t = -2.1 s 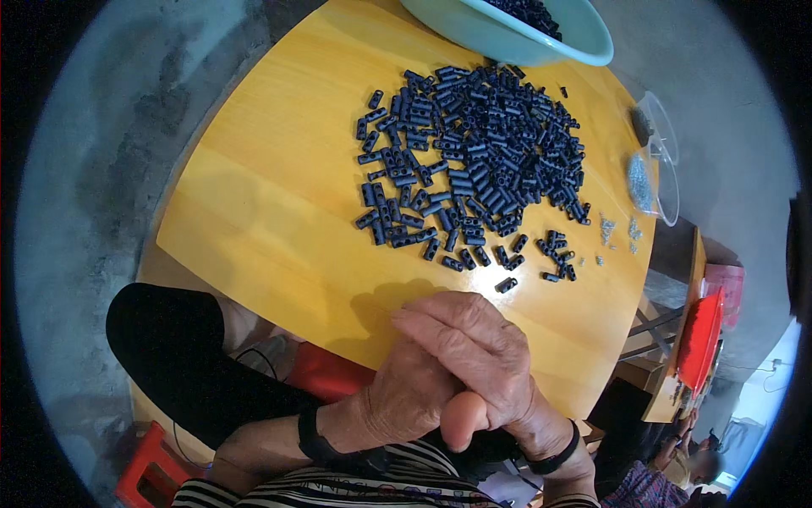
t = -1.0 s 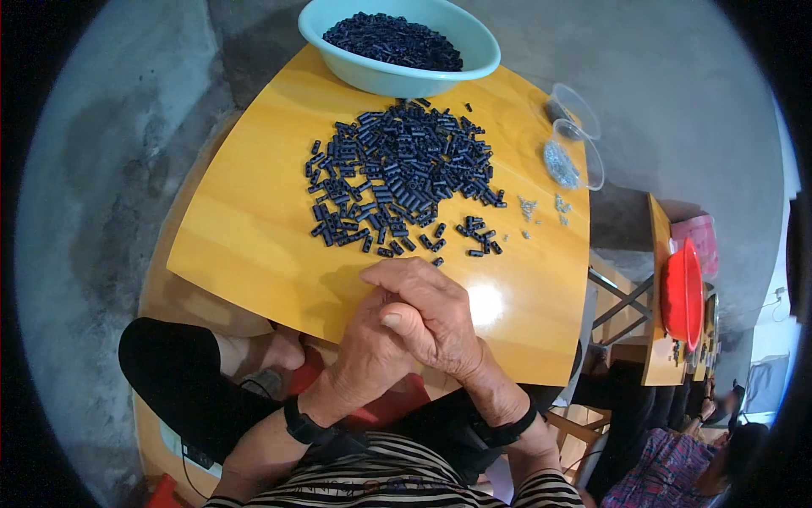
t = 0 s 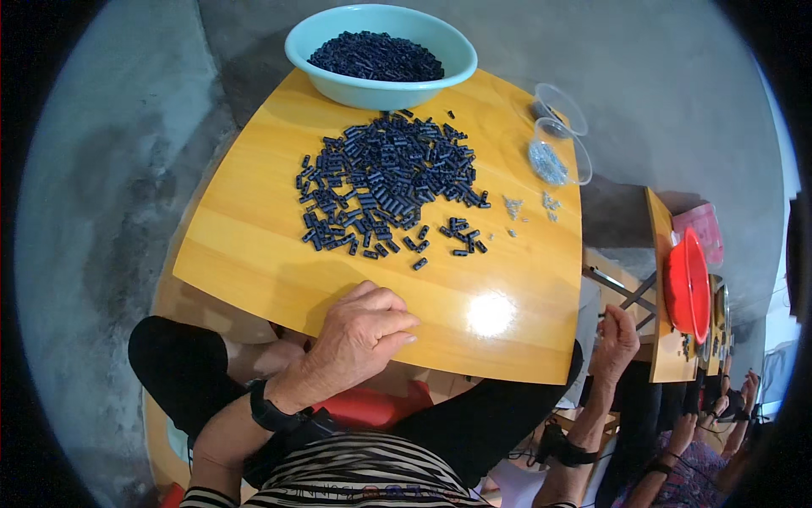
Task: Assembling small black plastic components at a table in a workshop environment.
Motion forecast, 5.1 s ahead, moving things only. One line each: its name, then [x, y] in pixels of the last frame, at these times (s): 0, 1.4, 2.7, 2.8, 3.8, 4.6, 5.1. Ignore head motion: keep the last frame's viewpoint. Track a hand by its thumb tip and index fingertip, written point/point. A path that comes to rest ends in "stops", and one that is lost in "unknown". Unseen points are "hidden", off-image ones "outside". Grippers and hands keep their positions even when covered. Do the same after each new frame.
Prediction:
black plastic barrel with holes: [420, 264] [420, 264] [420, 264] [420, 264] [409, 293] [414, 322] [413, 340]
small black plastic plunger: hidden [469, 206] [429, 294] [428, 297] [435, 292] stops
left hand: [410, 335]/[411, 322] [401, 290]/[409, 270] [421, 294]/[421, 286] [418, 288]/[420, 280] [401, 295]/[402, 285] [413, 327]/[419, 319] [408, 339]/[417, 334]
right hand: [608, 319]/[609, 311] [479, 212]/[481, 209] [439, 305]/[439, 298] [442, 302]/[441, 296] [497, 273]/[498, 260] [513, 279]/[507, 280] [459, 332]/[445, 328]

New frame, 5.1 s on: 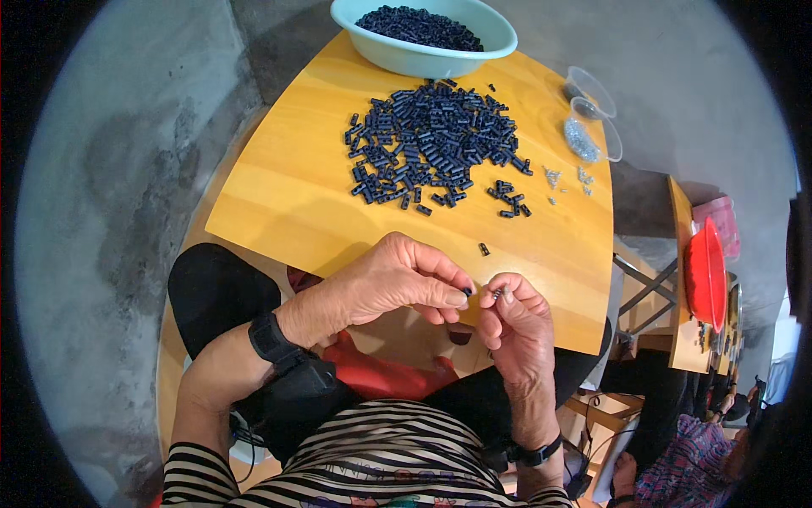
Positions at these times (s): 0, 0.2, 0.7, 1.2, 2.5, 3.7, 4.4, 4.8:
black plastic barrel with holes: [466, 292] [462, 296] [461, 308] [462, 309] [470, 304] [468, 311] [468, 309] [468, 303]
small metal spring: [497, 293] [486, 294] [478, 303] [475, 304] [480, 298] hidden hidden hidden
left hand: [459, 293]/[466, 290] [458, 297]/[465, 294] [453, 314]/[460, 305] [454, 317]/[459, 309] [462, 302]/[471, 304] [458, 307]/[462, 304] [461, 306]/[465, 306] [458, 304]/[460, 296]
right hand: [508, 287]/[494, 284] [497, 288]/[481, 287] [492, 294]/[477, 291] [488, 296]/[474, 293] [491, 290]/[480, 288] [478, 300]/[480, 280] [473, 302]/[477, 284] [469, 292]/[468, 281]

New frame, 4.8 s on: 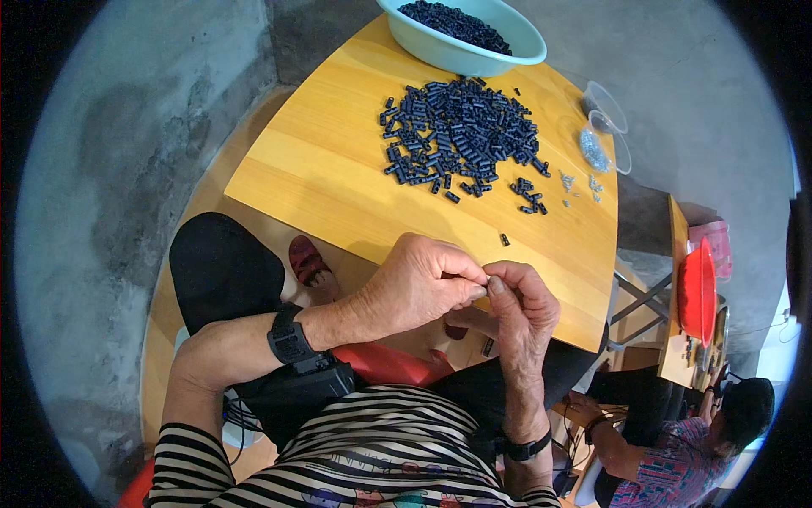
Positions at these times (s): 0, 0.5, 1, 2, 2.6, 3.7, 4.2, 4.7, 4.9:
black plastic barrel with holes: [491, 288] [490, 280] [489, 280] [489, 271] [491, 276] [491, 273] [492, 274] [492, 287] [492, 291]
left hand: [479, 289]/[481, 282] [482, 278]/[484, 279] [483, 279]/[483, 278] [480, 268]/[483, 270] [482, 273]/[484, 271] [481, 271]/[487, 267] [481, 270]/[487, 268] [480, 273]/[491, 281] [475, 279]/[487, 293]

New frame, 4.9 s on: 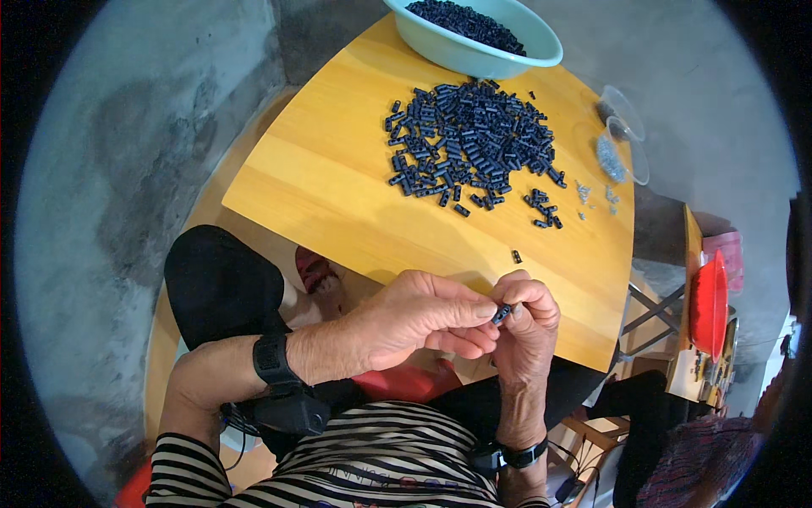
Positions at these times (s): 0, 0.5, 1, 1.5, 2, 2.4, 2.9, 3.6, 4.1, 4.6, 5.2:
black plastic barrel with holes: [501, 314] [496, 314] [488, 310] [492, 306] [490, 304] [489, 285] [482, 254] [485, 271] [488, 276] [489, 277] [482, 279]
small black plastic plunger: [516, 257] [516, 257] [516, 257] [516, 257] [516, 257] [516, 257] [516, 257] [526, 265] [497, 274] [497, 274] [488, 278]
left hand: [484, 302]/[496, 315] [486, 314]/[490, 316] [481, 309]/[486, 306] [482, 307]/[486, 303] [483, 307]/[486, 300] [478, 290]/[484, 281] [473, 261]/[476, 255] [476, 276]/[480, 270] [480, 284]/[483, 277] stops
right hand: [509, 309]/[504, 297] [505, 307]/[499, 296] [490, 313]/[498, 300] [496, 312]/[497, 300] [501, 307]/[502, 296] [500, 296]/[500, 284] [546, 288]/[549, 278] [529, 266]/[529, 262] [502, 275]/[501, 265] stops

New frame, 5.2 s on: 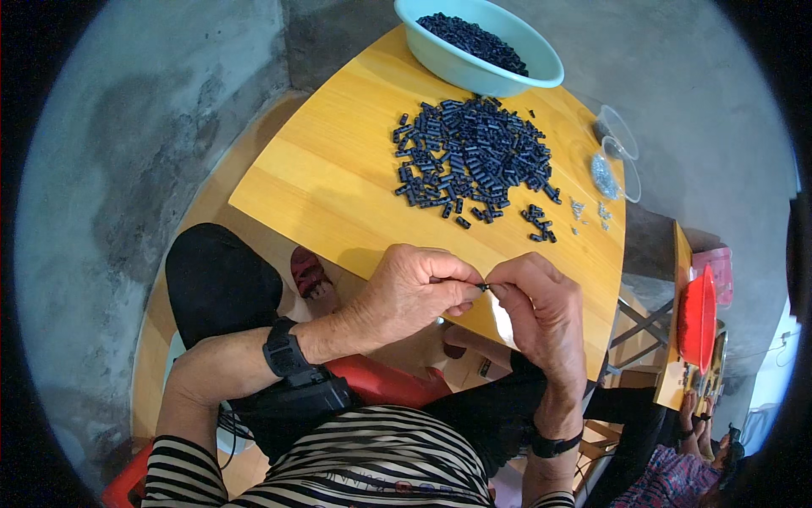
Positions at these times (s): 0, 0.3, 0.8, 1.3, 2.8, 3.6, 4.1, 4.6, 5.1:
black plastic barrel with holes: [481, 287] [479, 283] [479, 275] [481, 272] [481, 250] [477, 258] [484, 259] [481, 262] [483, 266]
small black plastic plunger: [487, 286] [484, 282] [482, 273] [484, 272] [483, 245] [488, 249] [490, 251] [487, 253] [484, 261]
left hand: [473, 291]/[478, 288] [470, 287]/[477, 283] [473, 278]/[476, 275] [473, 277]/[477, 277] [474, 251]/[478, 253] [473, 258]/[479, 260] [474, 249]/[485, 258] [478, 242]/[481, 262] [477, 266]/[480, 267]
right hand: [497, 286]/[496, 279] [495, 284]/[493, 277] [492, 275]/[488, 270] [493, 271]/[489, 266] [486, 263]/[482, 232] [478, 269]/[475, 242] [488, 267]/[488, 236] [487, 272]/[488, 239] [482, 278]/[480, 247]

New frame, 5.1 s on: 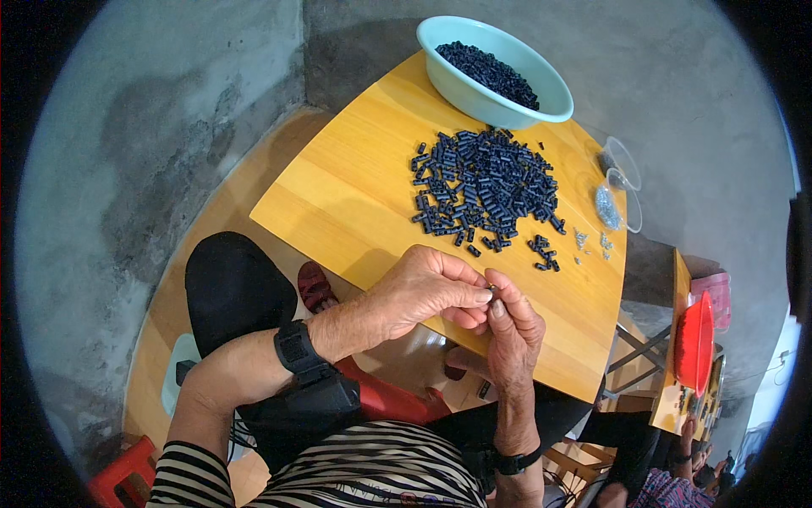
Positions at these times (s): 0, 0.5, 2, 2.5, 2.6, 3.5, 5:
left hand: [486, 292]/[488, 292] [488, 295]/[490, 296] [492, 289]/[496, 301] [491, 299]/[493, 293] [499, 295]/[502, 283] [502, 281]/[494, 277] [494, 293]/[495, 288]
right hand: [489, 303]/[488, 273] [497, 302]/[493, 272] [502, 289]/[501, 290] [498, 288]/[503, 284] [505, 285]/[509, 281] [507, 275]/[510, 273] [522, 199]/[493, 190]

